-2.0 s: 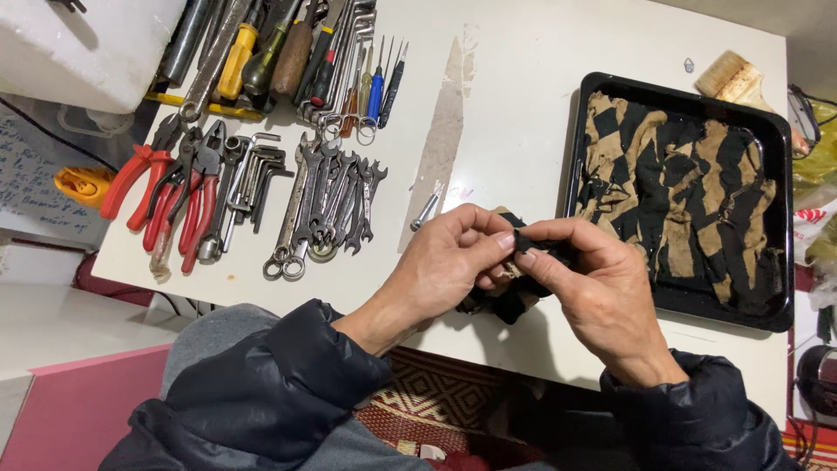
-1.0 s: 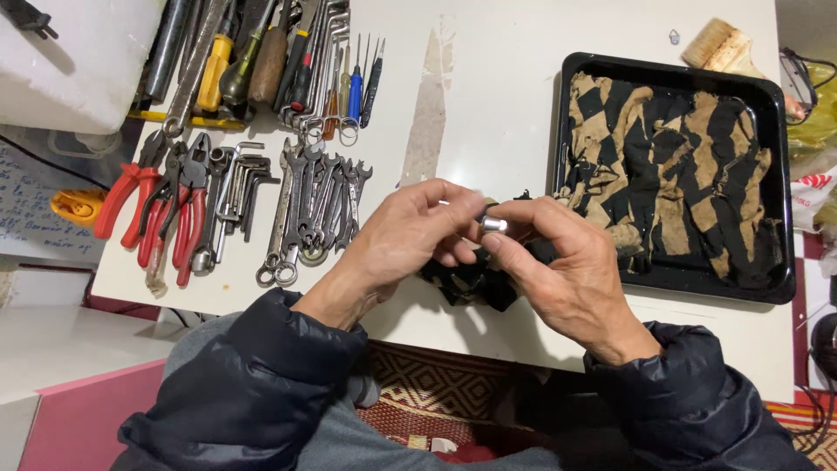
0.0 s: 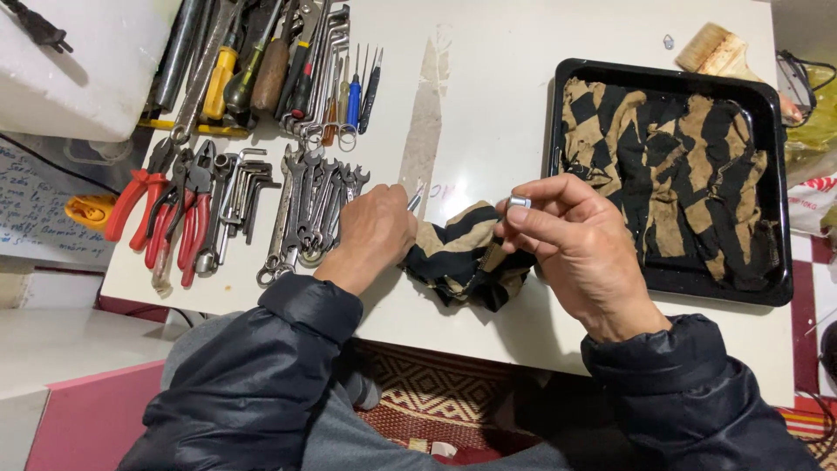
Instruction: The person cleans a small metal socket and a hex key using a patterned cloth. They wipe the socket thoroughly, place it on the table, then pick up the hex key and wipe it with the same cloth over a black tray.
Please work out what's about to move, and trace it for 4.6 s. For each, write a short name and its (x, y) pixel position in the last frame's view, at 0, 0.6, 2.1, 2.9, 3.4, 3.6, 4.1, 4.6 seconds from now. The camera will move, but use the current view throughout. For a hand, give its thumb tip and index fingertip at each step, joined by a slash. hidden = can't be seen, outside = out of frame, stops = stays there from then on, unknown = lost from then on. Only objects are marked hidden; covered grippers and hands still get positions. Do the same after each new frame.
small chrome socket: (519, 203) (519, 199) (504, 219) stops
silver bolt: (415, 201) (468, 200) (478, 224) (479, 231) (477, 225) (483, 227) (484, 228) (476, 226)
left hand: (400, 214)/(393, 220) (462, 217)/(465, 215) (467, 229)/(473, 233) (468, 229)/(480, 240) (473, 233)/(486, 232) (476, 227)/(487, 243) (478, 224)/(481, 251) (473, 230)/(477, 225)
right hand: (512, 212)/(520, 195) (511, 210)/(518, 192) (502, 234)/(495, 216) (504, 237)/(496, 222) (507, 226)/(500, 219) (504, 233)/(499, 220) (503, 239)/(497, 217) (511, 200)/(519, 266)

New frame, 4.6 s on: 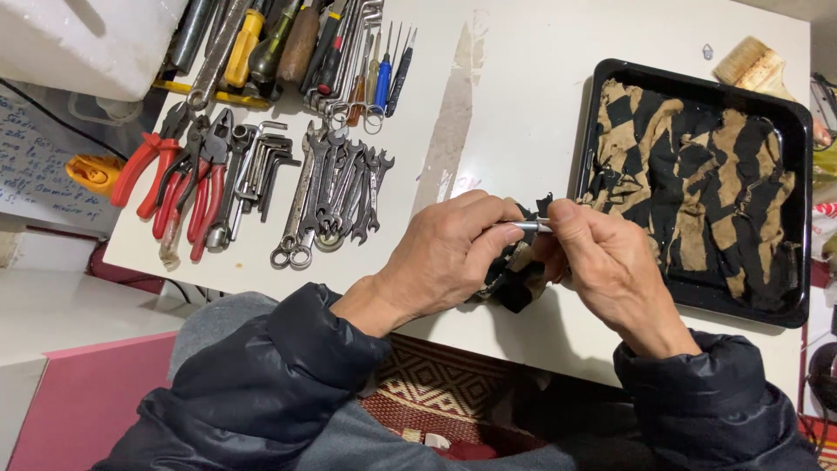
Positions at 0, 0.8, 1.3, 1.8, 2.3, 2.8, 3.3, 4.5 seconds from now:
left hand: (514, 229)/(517, 225) (515, 226)/(519, 222) (515, 227)/(519, 224) (516, 226)/(521, 223) (515, 226)/(522, 221) (516, 224)/(521, 228) (519, 223)/(527, 230) (520, 226)/(526, 246)
right hand: (557, 202)/(553, 270) (545, 223)/(534, 240) (550, 220)/(536, 230) (537, 235)/(533, 220) (537, 237)/(537, 220) (538, 238)/(531, 216) (533, 244)/(537, 206) (531, 234)/(531, 227)

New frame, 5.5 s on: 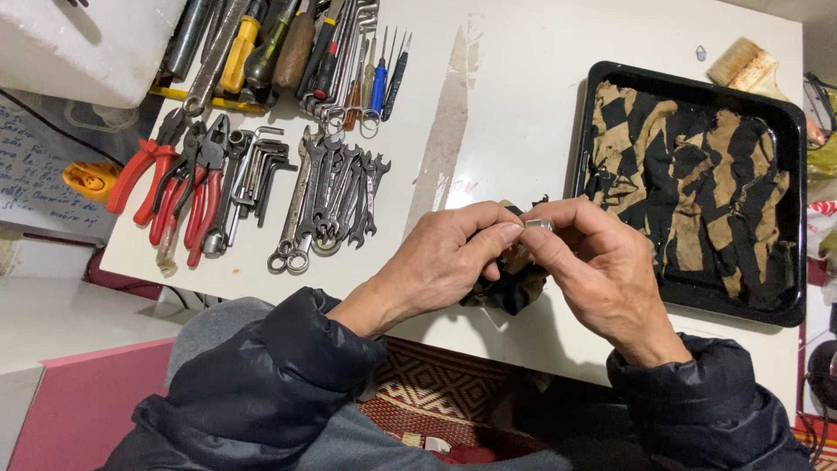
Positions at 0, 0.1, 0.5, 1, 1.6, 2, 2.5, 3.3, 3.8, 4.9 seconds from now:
left hand: (514, 228)/(519, 252) (514, 228)/(520, 252) (515, 228)/(521, 252) (515, 227)/(520, 253) (518, 227)/(517, 256) (515, 229)/(527, 249) (517, 241)/(532, 232) (520, 248)/(531, 235) (523, 248)/(535, 243) (517, 249)/(529, 242)
right hand: (530, 235)/(524, 228) (527, 246)/(533, 202) (527, 250)/(526, 208) (533, 237)/(526, 220) (531, 245)/(521, 214) (538, 232)/(529, 221) (542, 242)/(532, 187) (537, 242)/(521, 211) (527, 241)/(533, 224) (524, 242)/(526, 221)

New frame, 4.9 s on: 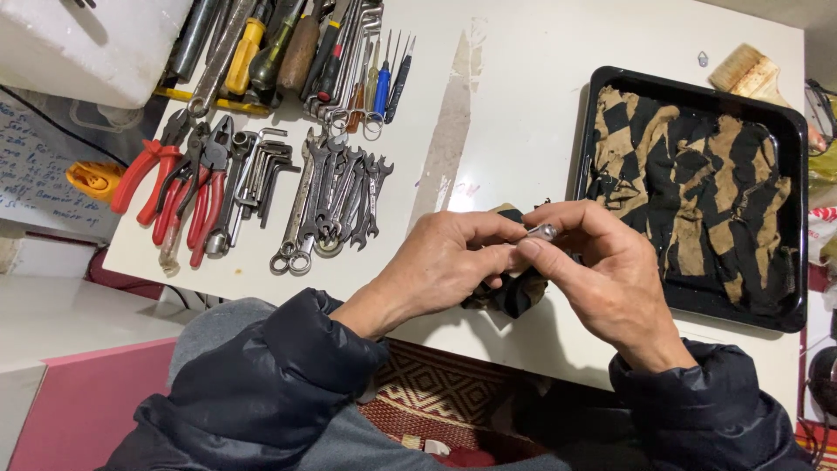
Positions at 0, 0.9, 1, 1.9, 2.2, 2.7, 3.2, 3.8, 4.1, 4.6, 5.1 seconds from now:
small chrome socket: (544, 232) (543, 232) (543, 233) (514, 187) (510, 102) (471, 0) outside outside outside outside outside
silver bolt: hidden (525, 239) (523, 241) (506, 201) (505, 115) (467, 7) outside outside hidden hidden hidden
left hand: (521, 252)/(533, 245) (522, 251)/(532, 240) (524, 253)/(534, 246) (511, 214)/(512, 205) (506, 125)/(505, 123) (464, 22)/(466, 27) outside outside outside outside outside
right hand: (528, 245)/(530, 224) (527, 249)/(532, 214) (535, 248)/(528, 218) (558, 220)/(557, 207) (597, 197)/(592, 181) (648, 170)/(658, 158) (621, 216)/(638, 192) (598, 267)/(602, 239) (602, 267)/(600, 237) (601, 292)/(575, 284) (597, 296)/(577, 291)

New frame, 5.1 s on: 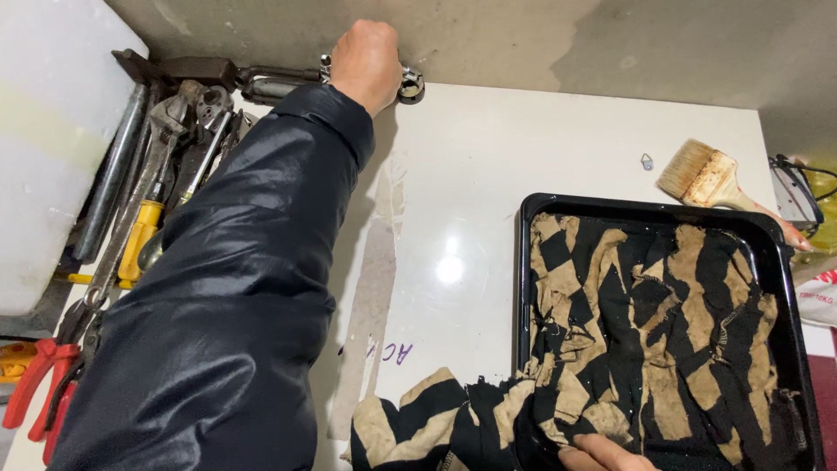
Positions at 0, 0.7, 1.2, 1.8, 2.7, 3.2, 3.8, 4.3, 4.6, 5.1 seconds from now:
small black and tan patterned rag: (434, 425) (434, 425) (434, 425) (411, 430) (432, 470) outside stops
large black and tan patterned cloth: (651, 334) (651, 334) (651, 334) (651, 334) (592, 295) (600, 289) (730, 380) (756, 360) outside outside
left hand: (377, 59)/(381, 55) (367, 80)/(371, 54) (374, 62)/(386, 53) (429, 446)/(425, 373) (422, 456)/(417, 414) (435, 462)/(428, 428) (443, 468)/(434, 451) outside/(440, 459) outside/(443, 460) outside/(445, 453)
right hand: (582, 459)/(560, 448) outside/(541, 453) outside/(541, 458) (489, 446)/(505, 415) (573, 356)/(577, 337) (645, 334)/(649, 316) outside outside outside outside

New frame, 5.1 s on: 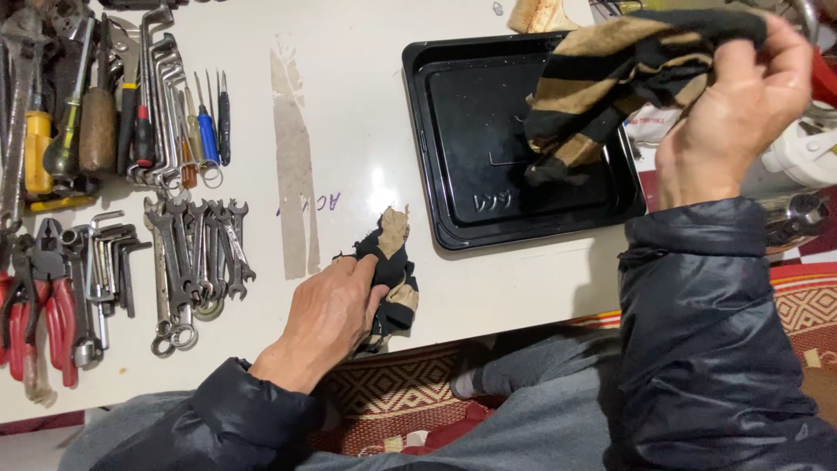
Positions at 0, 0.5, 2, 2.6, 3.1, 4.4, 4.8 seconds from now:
small black and tan patterned rag: (387, 281) (387, 281) (387, 281) (349, 313) (357, 306) (382, 291) (380, 292)
large black and tan patterned cloth: (621, 85) (521, 46) (439, 118) stops
thin L-shaped hex key: hidden hidden (442, 230) (349, 227) (331, 226) hidden hidden
left hand: (381, 286)/(370, 274) (384, 288)/(371, 281) (382, 248)/(388, 215) (348, 260)/(361, 247) (335, 255)/(341, 240) (346, 277)/(359, 273) (343, 271)/(353, 264)
right hand: (735, 35)/(757, 18) (605, 2)/outside (480, 226)/(474, 228) (374, 264)/(374, 248) (376, 272)/(378, 255) (389, 233)/(384, 243) (389, 233)/(369, 228)

